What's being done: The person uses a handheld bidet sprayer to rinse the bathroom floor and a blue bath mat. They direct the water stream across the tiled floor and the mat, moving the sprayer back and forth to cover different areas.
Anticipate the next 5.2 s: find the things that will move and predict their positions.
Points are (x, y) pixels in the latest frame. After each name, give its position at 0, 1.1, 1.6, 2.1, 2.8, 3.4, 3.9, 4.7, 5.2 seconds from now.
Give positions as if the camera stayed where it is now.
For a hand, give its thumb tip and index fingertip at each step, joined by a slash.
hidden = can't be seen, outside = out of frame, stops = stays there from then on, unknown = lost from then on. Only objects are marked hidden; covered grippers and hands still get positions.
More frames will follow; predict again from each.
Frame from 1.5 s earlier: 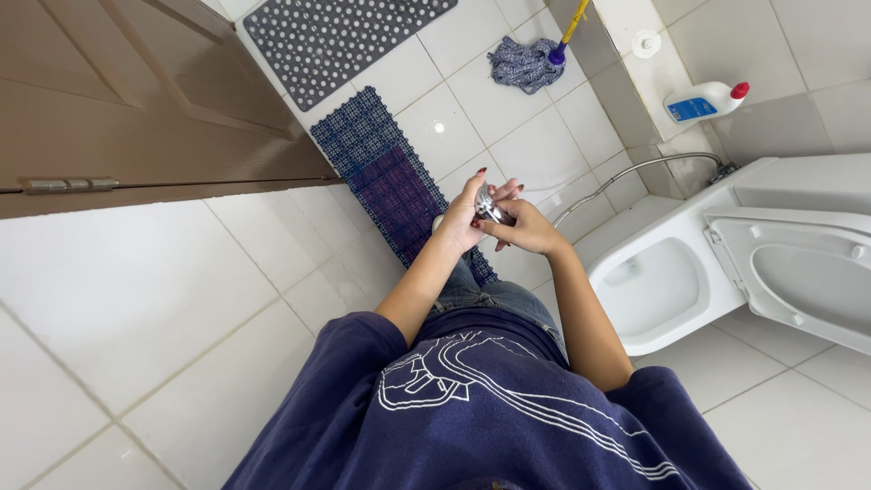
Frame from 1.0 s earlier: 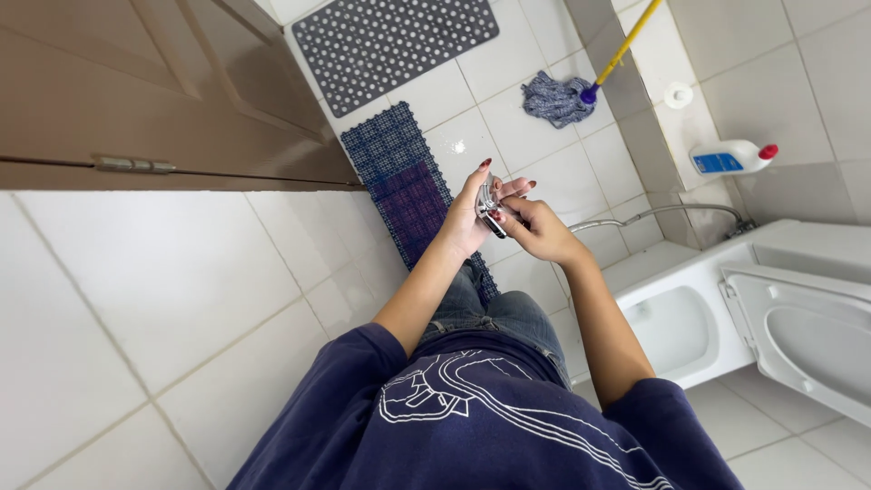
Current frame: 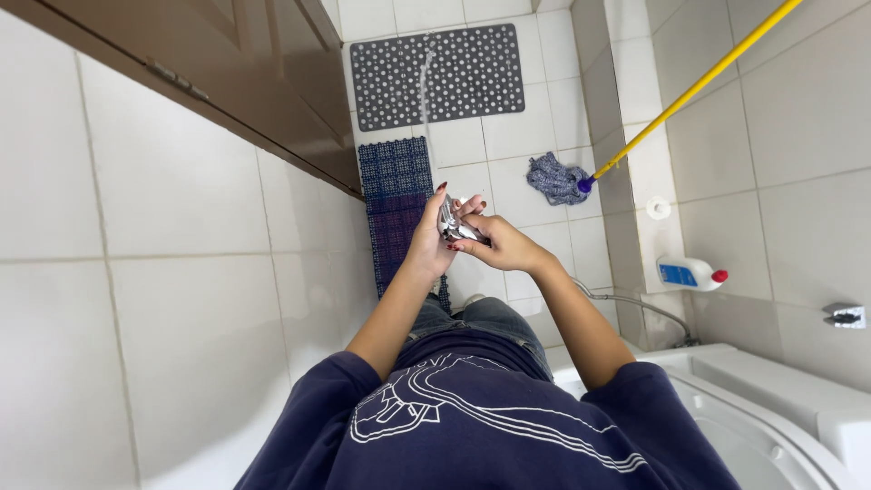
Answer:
chrome handheld bidet sprayer: (455, 225) (507, 214) (486, 218) (479, 224) (473, 211) (468, 207) (458, 204) (463, 202) (464, 214)
left hand: (440, 188)/(455, 206) (529, 187)/(530, 196) (503, 190)/(501, 199) (496, 199)/(491, 210) (490, 183)/(482, 195) (476, 178)/(473, 193) (460, 171)/(460, 182) (460, 169)/(464, 169) (459, 177)/(465, 181)
right hand: (455, 249)/(456, 240) (500, 246)/(530, 208) (484, 249)/(512, 210) (482, 254)/(501, 210) (478, 237)/(500, 194) (475, 232)/(488, 192) (465, 232)/(475, 193) (469, 235)/(473, 189) (470, 241)/(470, 200)

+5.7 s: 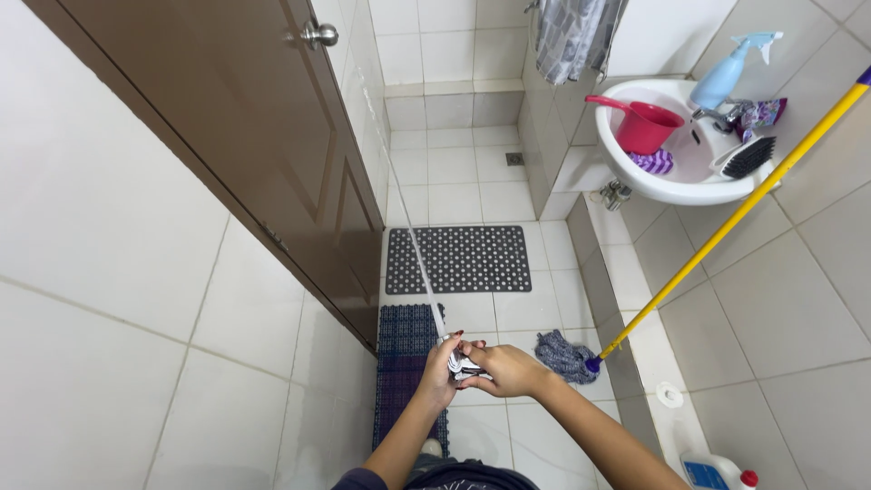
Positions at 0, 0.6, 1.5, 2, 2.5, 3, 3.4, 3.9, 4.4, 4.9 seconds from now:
chrome handheld bidet sprayer: (460, 365) (450, 375) (445, 390) (450, 339) (482, 342) (496, 353) (499, 369) (514, 386) (522, 397) (502, 385)
left hand: (457, 334)/(463, 343) (448, 344)/(453, 353) (441, 360)/(445, 367) (449, 307)/(454, 315) (494, 312)/(494, 322) (509, 322)/(507, 331) (508, 339)/(509, 345) (523, 354)/(526, 364) (535, 366)/(539, 375) (516, 354)/(520, 363)
right hand: (463, 389)/(469, 361) (451, 398)/(459, 380) (445, 408)/(445, 380) (447, 361)/(458, 331) (478, 364)/(496, 327) (492, 378)/(509, 345) (492, 394)/(510, 365) (506, 410)/(522, 380) (511, 419)/(531, 381) (493, 407)/(512, 372)

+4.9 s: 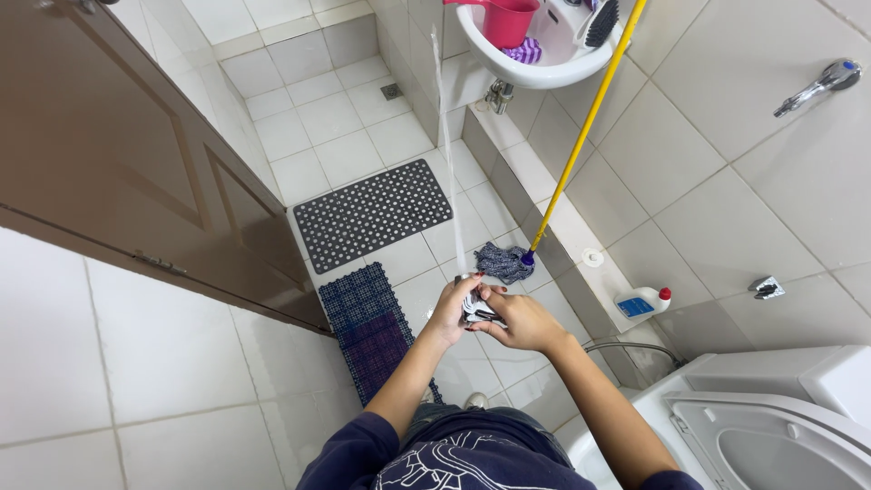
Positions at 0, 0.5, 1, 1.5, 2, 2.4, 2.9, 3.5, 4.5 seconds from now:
chrome handheld bidet sprayer: (474, 308) (457, 295) (459, 298) (487, 304) (486, 322) (466, 325) (492, 345) stops
left hand: (476, 275)/(481, 281) (454, 261)/(461, 264) (456, 264)/(462, 268) (489, 273)/(493, 280) (485, 290)/(491, 294) (465, 292)/(468, 298) (494, 315)/(500, 318) (509, 317)/(511, 327) (504, 311)/(508, 319)
right hand: (474, 330)/(478, 292) (457, 317)/(469, 294) (460, 320)/(473, 300) (487, 328)/(492, 293) (485, 343)/(489, 318) (467, 346)/(475, 328) (487, 365)/(498, 358) (492, 366)/(503, 357) (486, 363)/(497, 343)

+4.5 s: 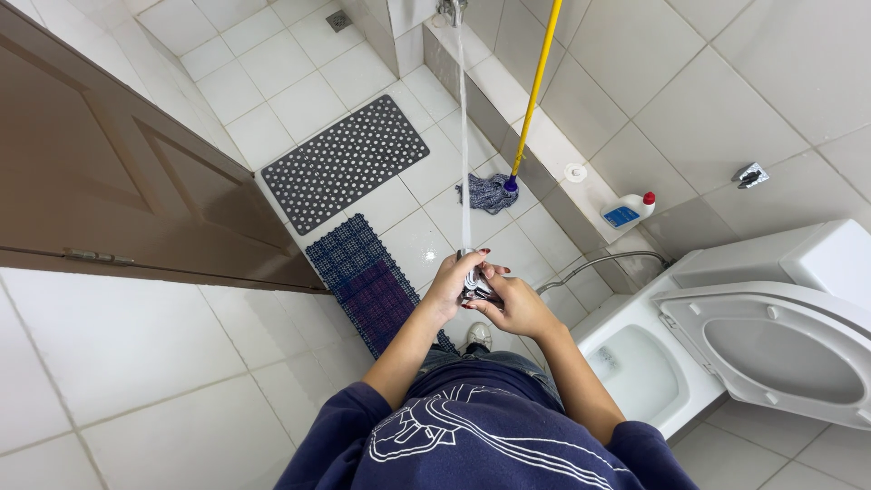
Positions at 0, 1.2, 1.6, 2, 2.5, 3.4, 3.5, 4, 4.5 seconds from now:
chrome handheld bidet sprayer: (475, 284) (475, 284) (452, 279) (447, 285) (480, 297) (491, 308) (492, 308) (492, 307) (482, 300)
left hand: (482, 252)/(487, 259) (484, 251)/(488, 260) (453, 245)/(461, 249) (448, 250)/(458, 255) (484, 264)/(489, 272) (498, 276)/(500, 287) (497, 276)/(500, 287) (497, 276)/(503, 283) (486, 267)/(490, 274)
right hand: (469, 307)/(479, 285) (470, 312)/(480, 279) (449, 307)/(455, 271) (445, 310)/(449, 273) (471, 317)/(479, 304) (484, 323)/(491, 313) (484, 323)/(491, 313) (483, 321)/(488, 312) (474, 315)/(481, 305)

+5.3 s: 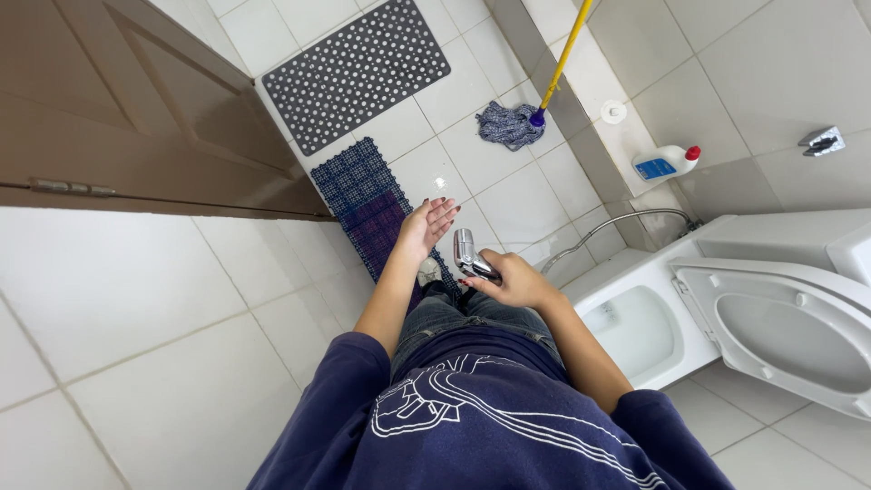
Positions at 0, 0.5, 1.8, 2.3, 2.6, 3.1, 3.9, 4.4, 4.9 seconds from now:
chrome handheld bidet sprayer: (471, 260) (427, 283) (400, 260) (413, 248) (409, 247) (400, 246) (404, 211) (406, 221) (424, 249)
left hand: (427, 200)/(442, 201) (410, 214)/(426, 213) (371, 234)/(390, 225) (385, 225)/(411, 216) (384, 224)/(409, 216) (385, 223)/(408, 218) (397, 222)/(419, 220) (400, 223)/(420, 219) (414, 237)/(436, 226)
right hand: (467, 283)/(477, 275) (434, 310)/(445, 290) (410, 288)/(401, 253) (417, 279)/(409, 242) (415, 278)/(408, 242) (410, 276)/(406, 243) (411, 239)/(409, 203) (417, 250)/(409, 213) (432, 278)/(425, 239)

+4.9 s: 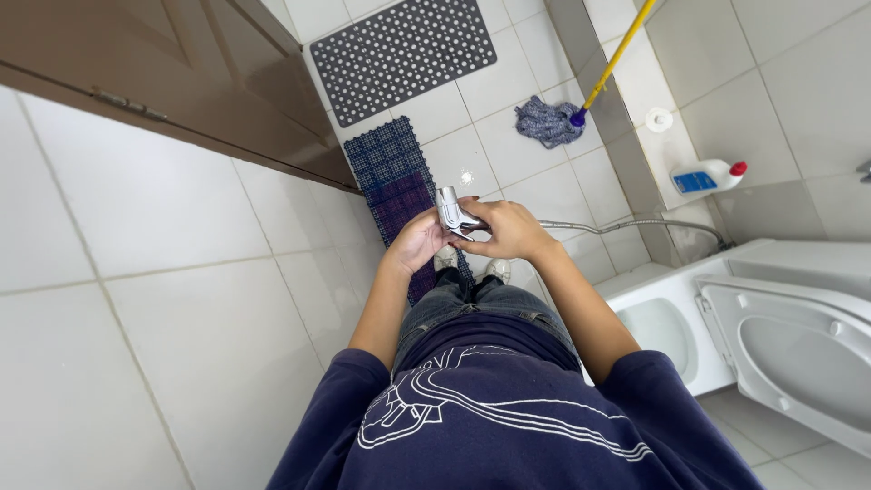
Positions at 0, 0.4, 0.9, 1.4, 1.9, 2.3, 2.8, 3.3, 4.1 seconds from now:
chrome handheld bidet sprayer: (455, 218) (498, 231) (549, 240) (551, 255) (514, 260) (505, 271) (458, 261) (459, 269) (449, 258)
left hand: (444, 207)/(467, 200) (472, 225)/(493, 217) (513, 245)/(534, 240) (524, 270)/(536, 270) (490, 242)/(508, 243) (486, 249)/(499, 266) (462, 241)/(477, 253) (464, 252)/(480, 258) (449, 240)/(466, 240)
right hand: (458, 247)/(456, 208) (485, 259)/(495, 237) (523, 256)/(537, 244) (527, 268)/(538, 261) (500, 280)/(508, 272) (492, 289)/(498, 282) (448, 276)/(454, 265) (450, 284)/(457, 274) (450, 273)/(449, 265)

